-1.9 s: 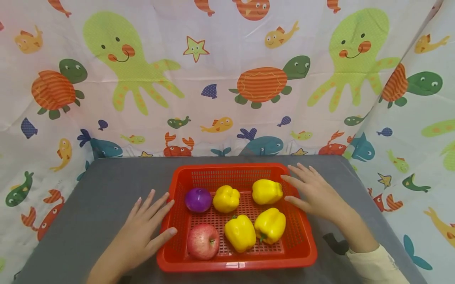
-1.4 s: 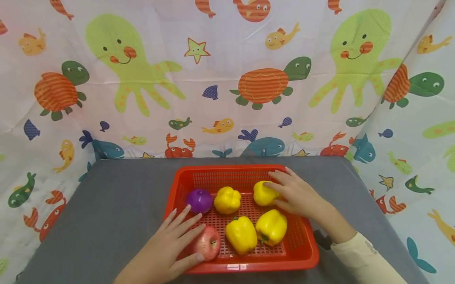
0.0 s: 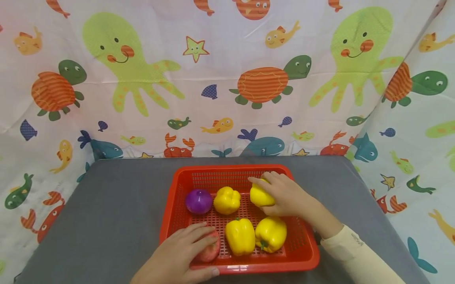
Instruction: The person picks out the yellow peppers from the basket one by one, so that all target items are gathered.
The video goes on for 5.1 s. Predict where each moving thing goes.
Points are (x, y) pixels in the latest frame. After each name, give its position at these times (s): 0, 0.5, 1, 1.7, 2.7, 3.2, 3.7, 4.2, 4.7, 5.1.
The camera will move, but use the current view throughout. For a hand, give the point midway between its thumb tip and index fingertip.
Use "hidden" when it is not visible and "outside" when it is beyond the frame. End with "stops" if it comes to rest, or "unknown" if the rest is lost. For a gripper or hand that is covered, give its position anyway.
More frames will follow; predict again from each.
yellow bell pepper: (263, 193) (268, 198) (270, 195) (274, 192) (296, 182) (311, 178) (321, 180) (315, 185) (311, 187) (309, 188)
right hand: (257, 194) (262, 197) (267, 197) (272, 197) (297, 180) (311, 179) (320, 180) (313, 184) (307, 187) (306, 188)

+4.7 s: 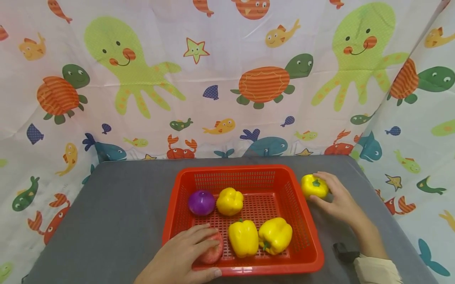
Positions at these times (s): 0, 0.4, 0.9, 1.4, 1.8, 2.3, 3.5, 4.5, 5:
right hand: (311, 187) (309, 188) (310, 189) (302, 195) (275, 228) (271, 238) (266, 240) (272, 243) (274, 239)

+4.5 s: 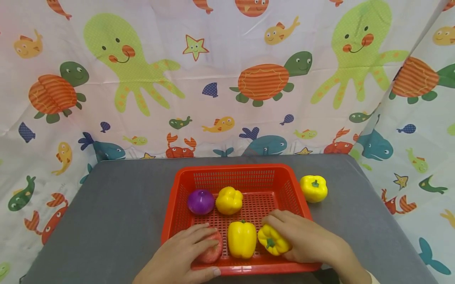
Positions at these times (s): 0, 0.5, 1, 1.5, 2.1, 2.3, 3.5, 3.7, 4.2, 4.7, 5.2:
yellow bell pepper: (275, 237) (278, 236) (280, 235) (283, 233) (290, 227) (295, 223) (327, 202) (332, 199) (343, 191) (350, 188) (352, 185)
right hand: (272, 242) (274, 238) (274, 233) (277, 231) (284, 224) (288, 220) (324, 201) (329, 198) (340, 190) (349, 186) (351, 183)

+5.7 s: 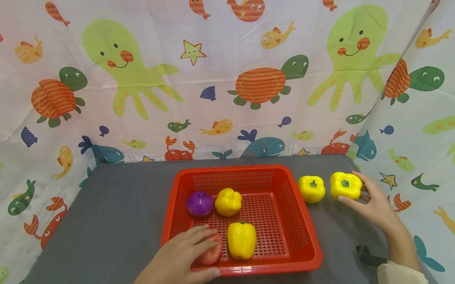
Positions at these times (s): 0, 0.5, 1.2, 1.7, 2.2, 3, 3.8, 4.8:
yellow bell pepper: (242, 241) (242, 241) (242, 241) (242, 241) (242, 241) (241, 240) (243, 223) (251, 241)
right hand: (346, 184) (341, 185) (338, 187) (331, 184) (278, 211) (250, 241) (251, 233) (255, 241)

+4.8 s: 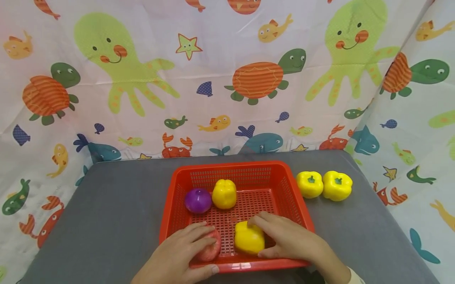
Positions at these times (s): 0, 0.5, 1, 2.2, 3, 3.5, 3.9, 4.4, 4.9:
yellow bell pepper: (250, 237) (261, 228) (259, 232) (260, 232) (271, 226) (281, 221) (286, 216) (294, 212) (305, 206)
right hand: (253, 238) (254, 227) (256, 229) (255, 231) (270, 226) (279, 220) (284, 216) (291, 211) (302, 207)

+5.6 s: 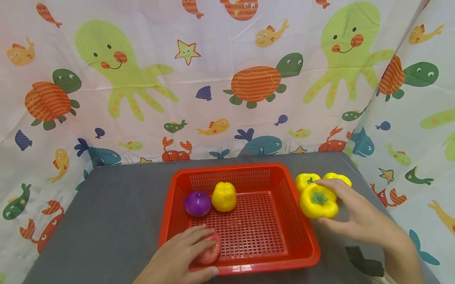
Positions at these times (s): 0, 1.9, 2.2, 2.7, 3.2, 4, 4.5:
yellow bell pepper: (318, 201) (318, 204) (311, 209) (317, 223) (317, 223) (317, 223) hidden
right hand: (316, 203) (315, 204) (318, 205) (313, 208) (308, 207) (275, 199) (239, 207)

